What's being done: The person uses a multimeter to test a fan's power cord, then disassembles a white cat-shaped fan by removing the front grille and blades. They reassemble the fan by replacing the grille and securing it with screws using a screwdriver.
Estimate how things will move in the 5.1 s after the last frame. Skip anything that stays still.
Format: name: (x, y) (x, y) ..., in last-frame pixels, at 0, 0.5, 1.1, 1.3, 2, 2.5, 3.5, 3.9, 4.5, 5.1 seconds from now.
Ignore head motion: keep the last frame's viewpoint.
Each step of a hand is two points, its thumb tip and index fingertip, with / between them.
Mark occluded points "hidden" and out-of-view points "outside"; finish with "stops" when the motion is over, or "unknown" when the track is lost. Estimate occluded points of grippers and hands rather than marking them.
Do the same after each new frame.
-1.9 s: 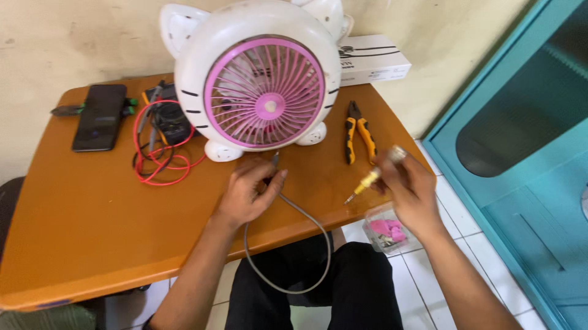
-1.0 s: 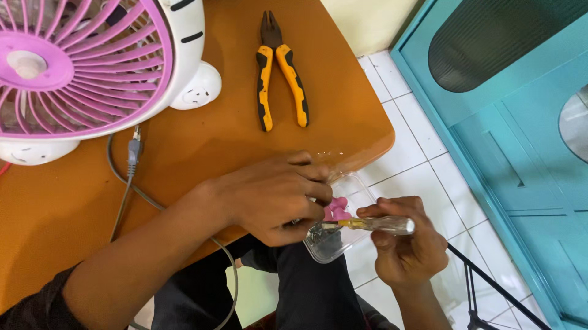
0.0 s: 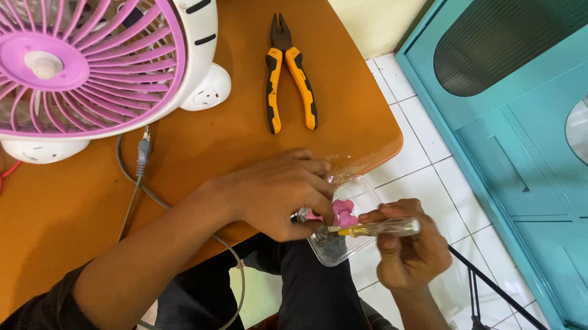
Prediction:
white and pink cat-shaped fan: (87, 64) (87, 64) (87, 64) (87, 64) (87, 64) (87, 64) outside outside (62, 9) (11, 7)
yellow screwdriver with clear handle: (372, 229) (408, 216) (419, 207) (415, 169) (212, 136) (201, 173) (245, 126) (226, 118) (170, 170) (207, 139)
left hand: (310, 233)/(324, 228) (322, 240)/(343, 217) (330, 211)/(351, 202) (323, 185)/(336, 174) (145, 147)/(150, 130) (142, 167)/(145, 156) (50, 130)/(30, 114) (107, 134)/(43, 88) (143, 105)/(132, 67) (150, 161)/(75, 88)
right hand: (381, 231)/(386, 206) (442, 226)/(434, 201) (453, 219)/(452, 200) (446, 166)/(435, 147) (231, 98)/(228, 101) (187, 137)/(182, 137) (218, 49)/(225, 32) (188, 104)/(224, 75) (98, 160)/(150, 128) (160, 127)/(176, 124)

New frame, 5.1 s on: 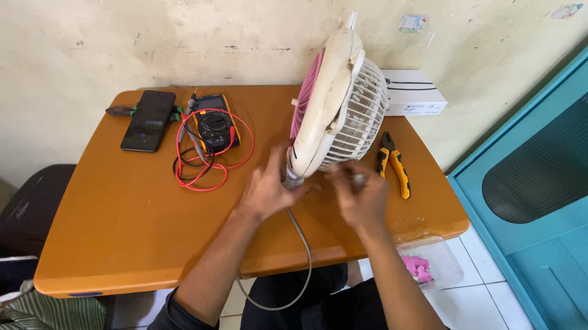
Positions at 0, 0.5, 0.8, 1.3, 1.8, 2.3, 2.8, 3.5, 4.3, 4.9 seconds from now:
white and pink cat-shaped fan: (336, 108) (328, 103) stops
yellow screwdriver with clear handle: (356, 180) (400, 134) (391, 145) (381, 157) (357, 199) (316, 193) (320, 189) (318, 191) (319, 188) (311, 188)
left hand: (314, 188)/(290, 141) (281, 157)/(279, 138) (276, 133)/(271, 113) (274, 133)/(273, 120) (263, 174)/(276, 164) (282, 174)/(282, 164) (275, 163)/(279, 169) stops
right hand: (333, 168)/(336, 169) (391, 115)/(401, 95) (372, 125)/(390, 103) (356, 143)/(383, 122) (386, 178)/(366, 182) (323, 195)/(328, 191) (328, 192)/(332, 187) (324, 192)/(329, 188) (326, 190)/(329, 187) (315, 192)/(324, 190)

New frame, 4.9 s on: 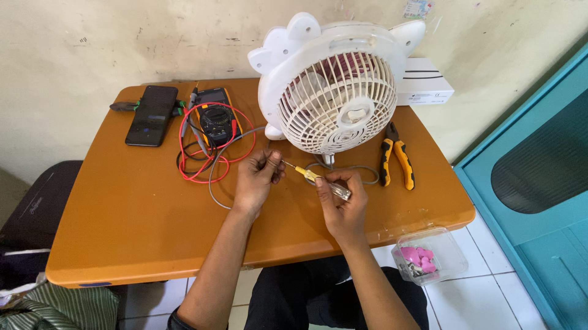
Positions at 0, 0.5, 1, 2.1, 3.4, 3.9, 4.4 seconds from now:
yellow screwdriver with clear handle: (316, 179) (314, 180) (300, 182) (279, 151) (276, 148) (278, 149) (290, 151)
small metal screw: (280, 160) (280, 161) (272, 155) (275, 128) (271, 117) (271, 121) (276, 132)
left hand: (278, 153)/(282, 160) (277, 153)/(281, 165) (269, 147)/(273, 155) (267, 120)/(273, 126) (258, 122)/(246, 103) (270, 126)/(256, 95) (277, 135)/(262, 102)
right hand: (320, 182)/(329, 180) (317, 183)/(326, 182) (297, 191)/(309, 184) (279, 163)/(282, 155) (275, 164)/(280, 147) (280, 160)/(281, 147) (285, 162)/(294, 149)

